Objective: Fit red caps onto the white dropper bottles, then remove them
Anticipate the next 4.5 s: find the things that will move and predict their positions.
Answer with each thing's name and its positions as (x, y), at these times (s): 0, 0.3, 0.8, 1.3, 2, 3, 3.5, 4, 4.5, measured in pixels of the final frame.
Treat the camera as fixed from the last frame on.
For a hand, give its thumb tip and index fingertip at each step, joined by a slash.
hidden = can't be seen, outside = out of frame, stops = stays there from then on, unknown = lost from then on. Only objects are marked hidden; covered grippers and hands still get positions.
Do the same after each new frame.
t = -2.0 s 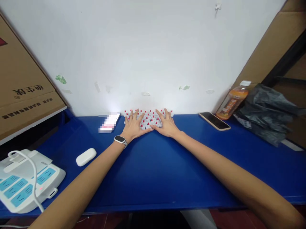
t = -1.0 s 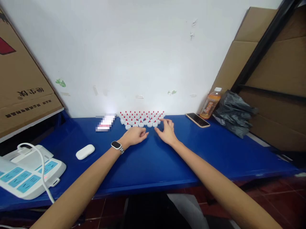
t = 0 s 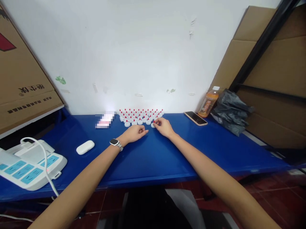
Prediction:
white dropper bottle: (153, 125) (150, 130) (148, 125) (152, 130) (153, 122) (151, 127) (157, 126) (151, 132) (155, 129)
left hand: (149, 132)/(143, 135) (149, 127)/(146, 129) (146, 123)/(146, 129) (151, 128)/(149, 130) (148, 128)/(147, 131) (152, 130)/(151, 127) (152, 129)/(152, 126) (146, 133)/(145, 130) (144, 131)/(144, 129)
right hand: (155, 124)/(155, 124) (150, 128)/(149, 129) (146, 129)/(147, 123) (148, 120)/(151, 131) (154, 119)/(153, 124) (150, 123)/(150, 126) (149, 124)/(150, 126) (148, 125)/(151, 122) (154, 125)/(154, 123)

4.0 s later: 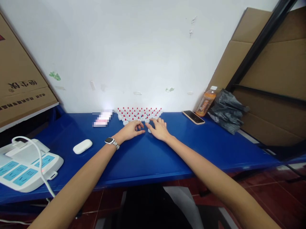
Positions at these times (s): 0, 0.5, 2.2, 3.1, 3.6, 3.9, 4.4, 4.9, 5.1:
white dropper bottle: hidden hidden (149, 122) (153, 121) (147, 128) stops
white dropper bottle: hidden hidden hidden hidden hidden (148, 118) (149, 118) (149, 126) (151, 127)
left hand: (145, 131)/(143, 129) (143, 130)/(142, 128) (149, 122)/(148, 127) (145, 130)/(147, 129) (144, 130)/(146, 126) (142, 128)/(144, 129) (143, 125)/(143, 126) (146, 122)/(145, 125) (149, 127)/(145, 130)

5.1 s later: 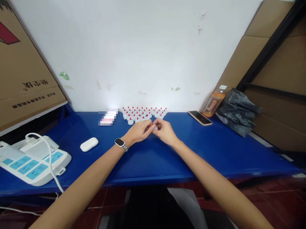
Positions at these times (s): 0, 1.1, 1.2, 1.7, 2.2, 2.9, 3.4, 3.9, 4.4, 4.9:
white dropper bottle: (156, 127) (159, 120) (160, 122) (159, 119) (154, 122) stops
left hand: (154, 126)/(150, 130) (149, 124)/(147, 127) (150, 128)/(150, 130) (151, 131)/(152, 128) (148, 133)/(148, 127) (148, 129)/(149, 127) (145, 129)/(145, 124) (147, 132)/(146, 132) (144, 127)/(145, 128) (146, 127)/(148, 128)
right hand: (150, 129)/(153, 128) (155, 120)/(155, 120) (155, 121)/(153, 120) (159, 115)/(156, 117) (154, 119)/(153, 120) (155, 116)/(154, 116) (148, 117)/(148, 116) (146, 116)/(147, 116) stops

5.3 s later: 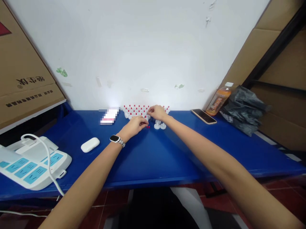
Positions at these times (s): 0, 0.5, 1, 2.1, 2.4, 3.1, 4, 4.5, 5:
white dropper bottle: (148, 117) (148, 117) (150, 115) (160, 129) (161, 128) (163, 120) stops
left hand: (146, 124)/(149, 125) (147, 126)/(150, 127) (148, 128)/(149, 126) (160, 126)/(158, 128) (159, 126)/(155, 129) (151, 120)/(150, 122) (150, 125)/(152, 125) (153, 130)/(153, 125) (152, 127)/(151, 127)
right hand: (148, 113)/(148, 114) (148, 114)/(148, 115) (149, 111)/(149, 111) (158, 117)/(157, 123) (159, 116)/(158, 130) (161, 118)/(157, 124) (161, 118)/(157, 125) (162, 118)/(158, 125) (164, 113)/(159, 119)

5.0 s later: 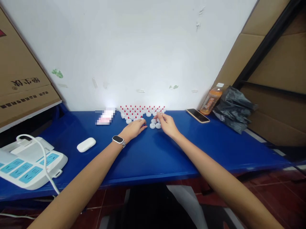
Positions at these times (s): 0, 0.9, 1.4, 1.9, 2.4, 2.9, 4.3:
white dropper bottle: (158, 119) (148, 121) stops
white dropper bottle: hidden (141, 120) (141, 120) (151, 113) (154, 123) (151, 122) (154, 125)
left hand: (147, 126)/(146, 126) (144, 131)/(142, 125) (138, 129)/(136, 126) (143, 120)/(141, 122) (154, 126)/(151, 132) (150, 119)/(149, 126) (153, 119)/(151, 129)
right hand: (158, 113)/(154, 119) (147, 118)/(147, 120) (141, 119)/(142, 118) (151, 108)/(150, 111) (150, 132)/(150, 123) (151, 118)/(152, 121) (150, 120)/(154, 127)

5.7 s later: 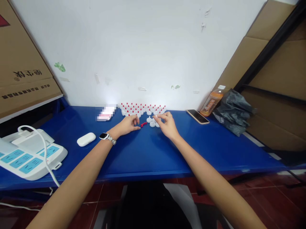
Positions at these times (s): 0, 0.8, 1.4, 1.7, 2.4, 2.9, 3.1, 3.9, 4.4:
white dropper bottle: (156, 117) (145, 116) hidden hidden hidden hidden hidden hidden hidden
white dropper bottle: hidden hidden (137, 118) (136, 119) (147, 116) (149, 122) (149, 120) stops
left hand: (142, 129)/(139, 124) (142, 130)/(138, 128) (137, 130)/(133, 128) (136, 128)/(131, 128) (149, 121)/(148, 123) (149, 118)/(147, 125) (148, 115)/(147, 123) (136, 106)/(136, 117) (141, 118)/(140, 122)
right hand: (155, 117)/(154, 117) (148, 114)/(146, 115) (144, 116)/(144, 115) (135, 117)/(137, 116) (149, 113)/(145, 113) unknown

